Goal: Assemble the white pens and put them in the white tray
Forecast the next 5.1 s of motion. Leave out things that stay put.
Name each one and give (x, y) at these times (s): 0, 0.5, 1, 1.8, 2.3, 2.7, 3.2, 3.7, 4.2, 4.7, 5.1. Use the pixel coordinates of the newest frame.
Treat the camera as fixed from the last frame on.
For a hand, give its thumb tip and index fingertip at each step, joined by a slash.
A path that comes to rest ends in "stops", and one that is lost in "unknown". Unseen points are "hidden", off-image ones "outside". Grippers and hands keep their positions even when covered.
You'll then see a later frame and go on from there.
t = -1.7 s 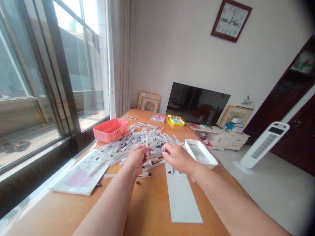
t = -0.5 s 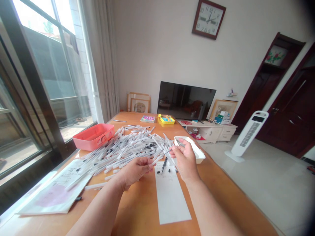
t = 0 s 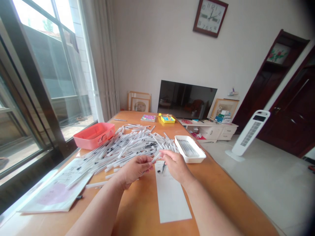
small black pen tip: (158, 171) (158, 171) (162, 155) (164, 152) (163, 153) hidden hidden hidden hidden hidden hidden
right hand: (165, 156)/(159, 151) (163, 168)/(160, 167) (163, 159)/(162, 159) (166, 152)/(164, 152) (166, 154)/(164, 155) (164, 154)/(167, 160) (166, 153)/(167, 160) (165, 153)/(169, 161) (165, 152)/(167, 159) (167, 150)/(168, 159) (167, 149)/(167, 156)

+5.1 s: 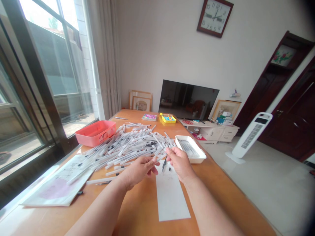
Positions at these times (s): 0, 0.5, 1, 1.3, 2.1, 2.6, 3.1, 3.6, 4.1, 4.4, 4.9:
white pen barrel: (160, 157) (160, 158) (154, 155) (145, 151) (141, 153) (140, 154) (142, 153) (148, 155) (150, 155) stops
left hand: (159, 160)/(159, 168) (158, 165)/(155, 169) (156, 158)/(152, 162) (151, 151)/(147, 156) (144, 147)/(140, 152) (143, 147)/(138, 152) (143, 147)/(138, 151) (147, 148)/(143, 153) (149, 150)/(144, 154) (149, 150)/(145, 154) (149, 149)/(146, 152)
right hand: (168, 148)/(168, 156) (166, 149)/(166, 158) (170, 151)/(170, 156) (171, 160)/(171, 162) (170, 161)/(170, 163) (169, 161)/(167, 162) (157, 163)/(157, 163) (155, 159)/(156, 160) (157, 157)/(157, 160) stops

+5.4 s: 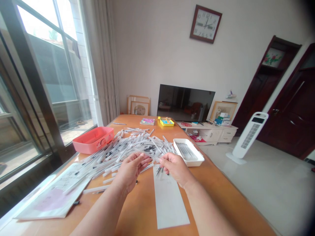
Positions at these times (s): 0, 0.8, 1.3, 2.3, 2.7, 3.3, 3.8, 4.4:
white pen barrel: (155, 158) (186, 154) hidden hidden hidden hidden hidden hidden
left hand: (146, 154)/(144, 154) (141, 155)/(139, 155) (141, 154)/(139, 155) (156, 163)/(155, 170) (155, 163)/(151, 175) (79, 183)/(81, 177) unknown
right hand: (162, 159)/(162, 162) (190, 155)/(189, 156) (192, 156)/(188, 157) (154, 159)/(146, 173) (148, 172)/(144, 181) (150, 170)/(144, 171) (144, 175)/(153, 183) (145, 232)/(150, 227)

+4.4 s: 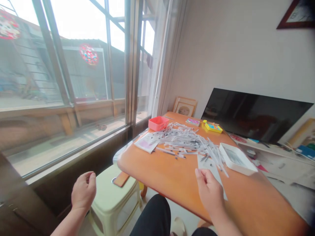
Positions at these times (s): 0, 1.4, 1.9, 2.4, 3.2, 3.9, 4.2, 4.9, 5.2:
smartphone: (121, 179) hidden (100, 170) (105, 149) (184, 145) stops

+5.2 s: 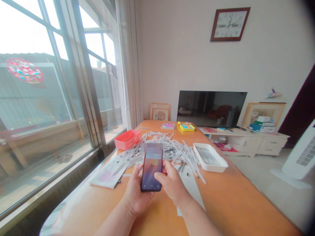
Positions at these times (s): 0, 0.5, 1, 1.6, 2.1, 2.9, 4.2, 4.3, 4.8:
right hand: (156, 174)/(156, 166) (156, 174)/(156, 166) (156, 174)/(156, 166) (163, 162)/(162, 171) (156, 174)/(156, 166) (160, 166)/(159, 170) (153, 178)/(156, 164) (152, 179)/(156, 163) (156, 170)/(157, 166)

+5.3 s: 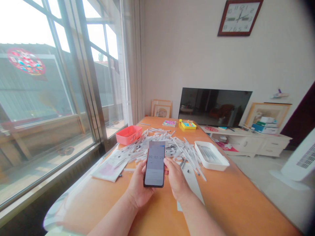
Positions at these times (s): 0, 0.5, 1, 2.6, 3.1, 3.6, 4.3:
smartphone: (155, 165) (154, 165) (153, 164) (152, 158) stops
right hand: (165, 159)/(160, 164) (165, 159)/(159, 163) (163, 160)/(157, 162) (160, 167)/(155, 165) (159, 167)/(154, 165) (157, 168)/(156, 166) (159, 166)/(157, 166)

